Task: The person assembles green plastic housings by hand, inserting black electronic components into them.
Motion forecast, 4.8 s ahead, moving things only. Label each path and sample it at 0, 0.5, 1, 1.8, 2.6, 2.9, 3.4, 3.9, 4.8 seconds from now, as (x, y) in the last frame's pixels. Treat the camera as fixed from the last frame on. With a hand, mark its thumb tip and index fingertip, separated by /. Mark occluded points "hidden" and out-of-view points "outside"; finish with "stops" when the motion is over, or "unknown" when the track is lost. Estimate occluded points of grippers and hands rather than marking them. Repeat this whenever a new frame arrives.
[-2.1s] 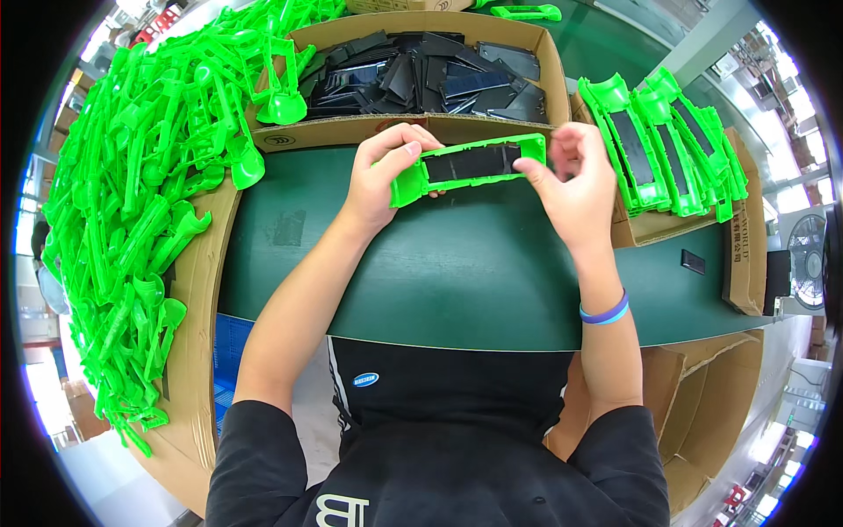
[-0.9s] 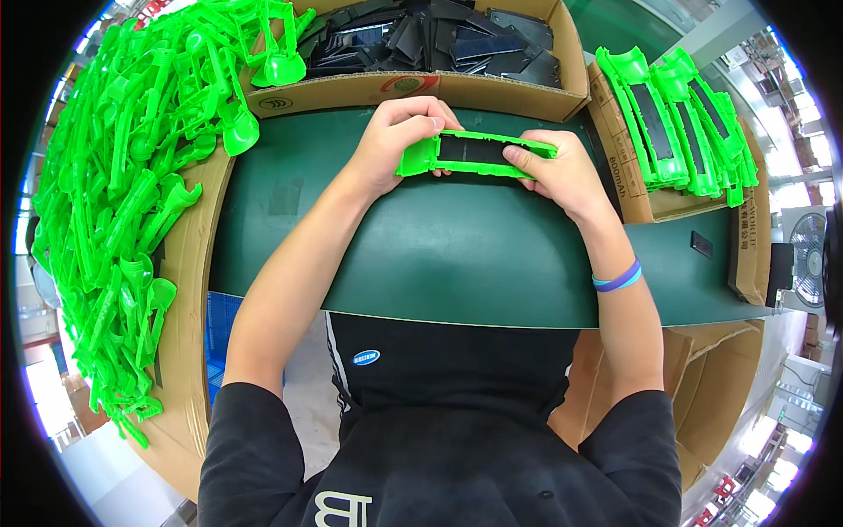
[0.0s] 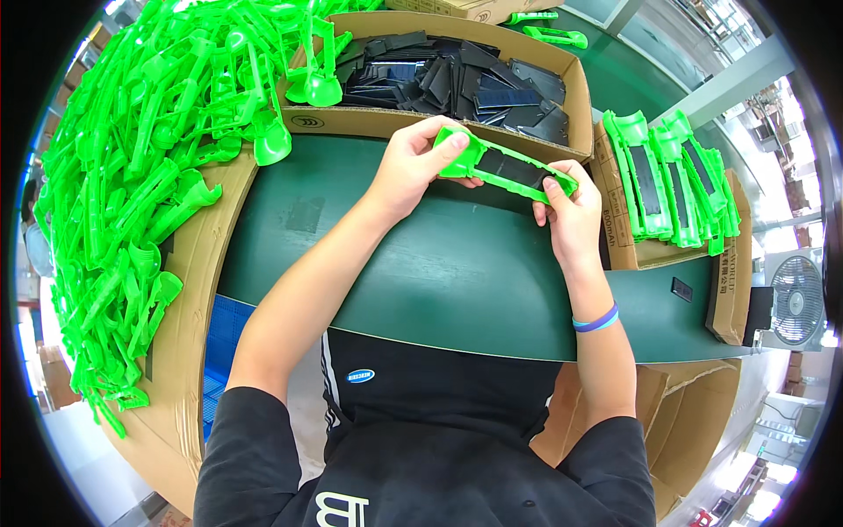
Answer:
green housing with black panel fitted: (507, 167) (452, 165) (426, 194) (439, 174) (446, 179) (442, 181) (436, 177) (469, 148) (641, 177)
left hand: (461, 133)/(473, 140) (381, 99)/(434, 90) (404, 91)/(473, 111) (416, 93)/(449, 108) (389, 91)/(460, 101) (392, 92)/(459, 105) (373, 91)/(443, 99) (363, 100)/(429, 81) (479, 201)/(482, 207)
right hand: (545, 179)/(542, 172) (504, 207)/(489, 172) (431, 212)/(426, 202) (435, 212)/(450, 176) (459, 188)/(451, 200) (464, 186)/(442, 195) (507, 167)/(442, 182) (487, 203)/(507, 152) (543, 205)/(544, 198)

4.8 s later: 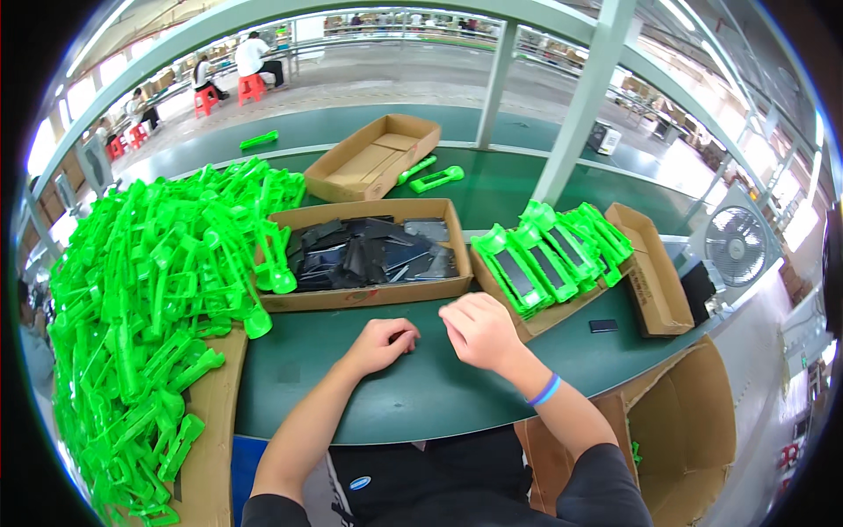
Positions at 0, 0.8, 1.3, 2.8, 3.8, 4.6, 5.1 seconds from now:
green plastic housing: hidden hidden hidden hidden (353, 376) (410, 327) (410, 327)
black rectangular panel: hidden (410, 274) (405, 312) (396, 320) (405, 314) (425, 310) (428, 311)
left hand: (412, 334)/(415, 338) (379, 292)/(390, 280) (401, 303)/(415, 302) (386, 337)/(391, 306) (330, 394)/(333, 387) (394, 298)/(399, 306) (399, 304)/(400, 308)
right hand: (450, 322)/(448, 318) (430, 273)/(420, 280) (419, 240)/(415, 244) (418, 292)/(396, 303) (412, 322)/(413, 315) (426, 315)/(431, 312) (427, 316)/(433, 312)

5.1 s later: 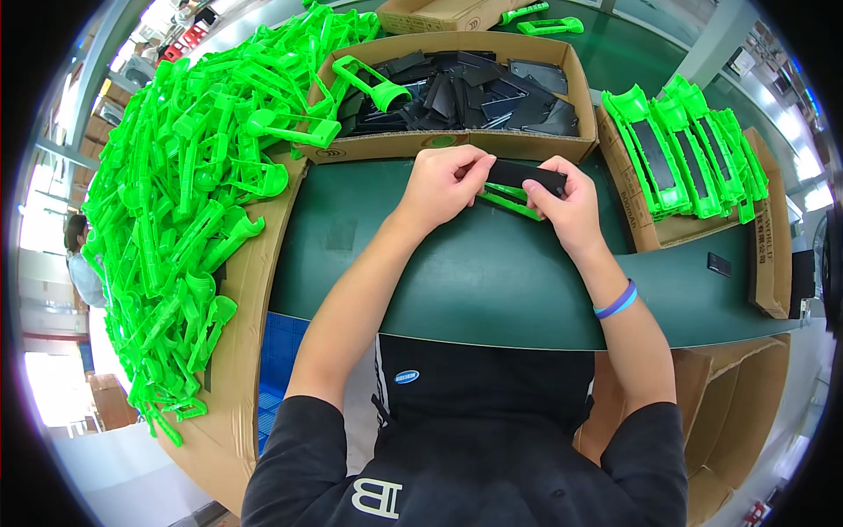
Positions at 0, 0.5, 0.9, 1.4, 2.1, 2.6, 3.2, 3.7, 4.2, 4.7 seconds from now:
green plastic housing: (503, 199) (503, 199) (491, 193) (497, 189) (497, 181) (505, 183) (512, 178) (508, 176) (504, 196) (502, 195)
black rectangular panel: (526, 178) (521, 178) (520, 184) (524, 180) (536, 173) (519, 180) (525, 175) (519, 171) (510, 193) (506, 191)
left hand: (489, 162)/(490, 168) (449, 138)/(436, 147) (445, 181)/(426, 172) (485, 165)/(486, 165) (478, 154)/(482, 158) (474, 157)/(498, 164) (488, 153)/(506, 160) (490, 176)/(496, 162) (487, 193)/(496, 180) (480, 188)/(491, 178)
right hand: (525, 184)/(533, 180) (524, 186)/(531, 181) (524, 191)/(530, 187) (535, 184)/(535, 178) (550, 176)/(548, 170) (530, 179)/(529, 180) (534, 172)/(533, 172) (546, 166)/(587, 158) (530, 190)/(535, 197) (528, 194)/(529, 197)

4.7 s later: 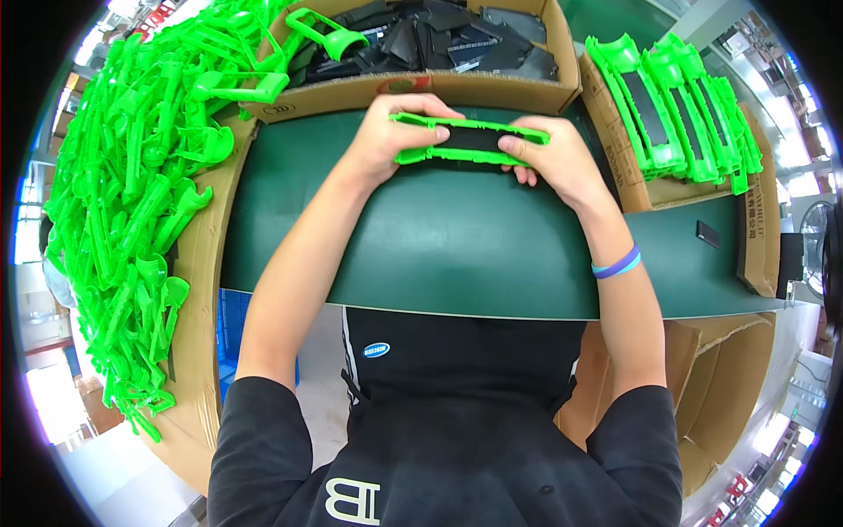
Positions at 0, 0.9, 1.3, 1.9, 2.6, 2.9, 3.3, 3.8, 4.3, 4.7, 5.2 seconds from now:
green plastic housing: (469, 141) (464, 143) (462, 136) (469, 135) (489, 133) (491, 133) (501, 141) (512, 143) (508, 154) (490, 129) (457, 118)
black rectangular panel: (476, 140) (469, 141) (467, 134) (475, 135) (498, 133) (502, 131) (511, 143) (522, 144) (516, 155) (489, 142) (520, 122)
left hand: (445, 137)/(458, 126) (441, 137)/(454, 125) (438, 131)/(451, 120) (444, 133)/(455, 119) (447, 126)/(465, 111) (455, 127)/(470, 111) (460, 134)/(474, 121) (455, 122)/(479, 125) (453, 117)/(471, 130) (425, 105)/(453, 114) (378, 101)/(405, 106)
right hand: (501, 143)/(501, 148) (494, 147)/(503, 156) (491, 138)/(498, 145) (509, 138)/(509, 133) (514, 147)/(514, 103) (513, 152)/(518, 104) (527, 167)/(541, 126) (533, 169)/(556, 118) (530, 181)/(546, 128) (519, 150)/(512, 127) (509, 146)/(513, 135)

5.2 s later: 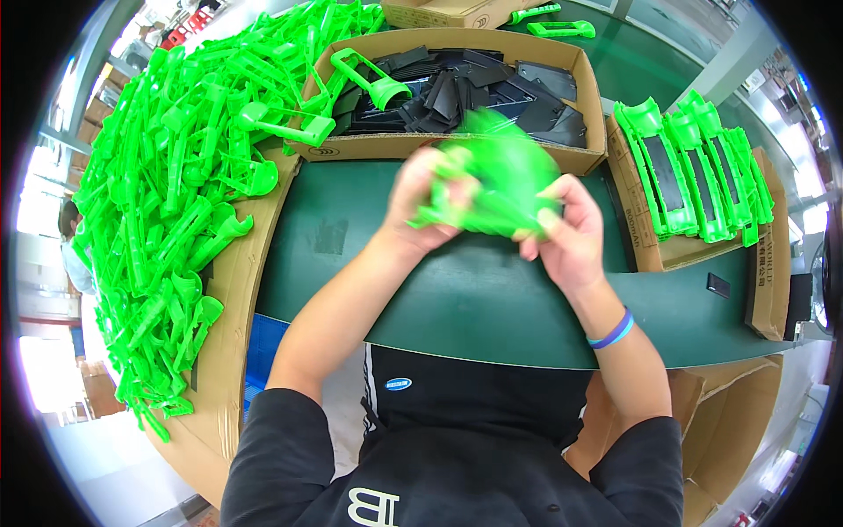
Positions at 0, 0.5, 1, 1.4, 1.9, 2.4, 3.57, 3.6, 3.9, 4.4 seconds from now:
green plastic housing: (495, 184) (530, 254) (514, 265) (514, 265) (514, 265) (512, 262) (499, 194) (497, 195) (497, 191) (506, 195)
black rectangular panel: (551, 187) (579, 170) (524, 197) (514, 207) (492, 216) (549, 190) (521, 205) (520, 206) (522, 208) (509, 213)
left hand: (424, 161)/(449, 168) (502, 247)/(520, 234) (497, 200)/(488, 193) (496, 223)/(474, 199) (503, 230)/(494, 208) (459, 261)/(479, 216) (477, 156)/(491, 170) (478, 157)/(491, 172) (483, 159)/(493, 182) (492, 165)/(495, 189)
right hand: (540, 210)/(543, 199) (578, 183)/(589, 170) (535, 220)/(543, 210) (535, 223)/(536, 221) (525, 227)/(521, 213) (558, 195)/(550, 179) (524, 205)/(522, 196) (525, 205)/(523, 196) (529, 205)/(532, 202) (514, 215)/(523, 217)

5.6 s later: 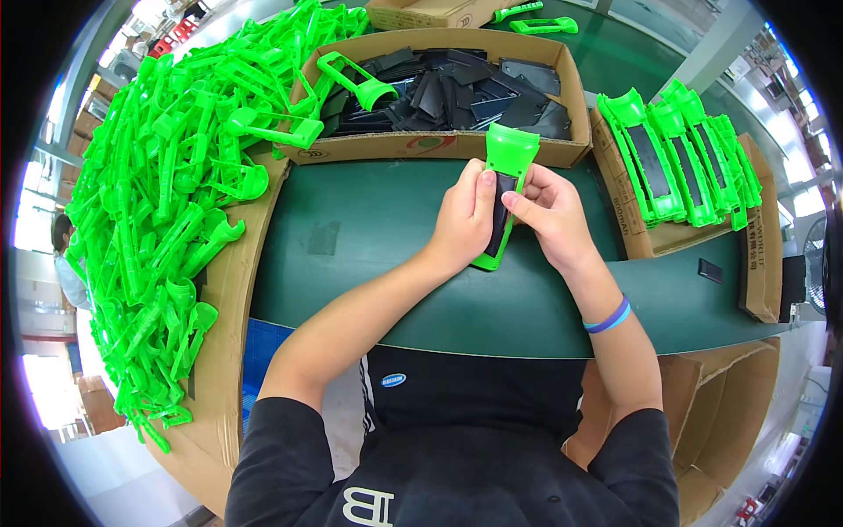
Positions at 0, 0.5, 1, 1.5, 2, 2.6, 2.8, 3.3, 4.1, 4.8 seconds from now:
green plastic housing: (502, 198) (504, 204) (505, 207) (511, 211) (508, 204) (488, 184) (487, 182) (505, 175) (502, 176) (513, 164)
black rectangular panel: (501, 213) (502, 220) (501, 222) (506, 227) (503, 222) (493, 189) (491, 188) (508, 180) (504, 177) (514, 169)
left hand: (490, 174)/(495, 190) (496, 181)/(495, 192) (499, 181)/(496, 193) (506, 188)/(501, 199) (505, 183)/(499, 193) (477, 155)/(483, 174) (478, 153)/(484, 171) (494, 165)/(499, 191) (490, 158)/(506, 176) (504, 181)/(514, 182)
right hand: (507, 195)/(501, 174) (511, 200)/(505, 189) (511, 201)/(506, 189) (515, 205)/(509, 194) (513, 198)/(507, 183) (482, 230)/(476, 218) (486, 225)/(482, 215) (488, 221)/(483, 213) (493, 223)/(489, 211) (517, 203)/(508, 192)

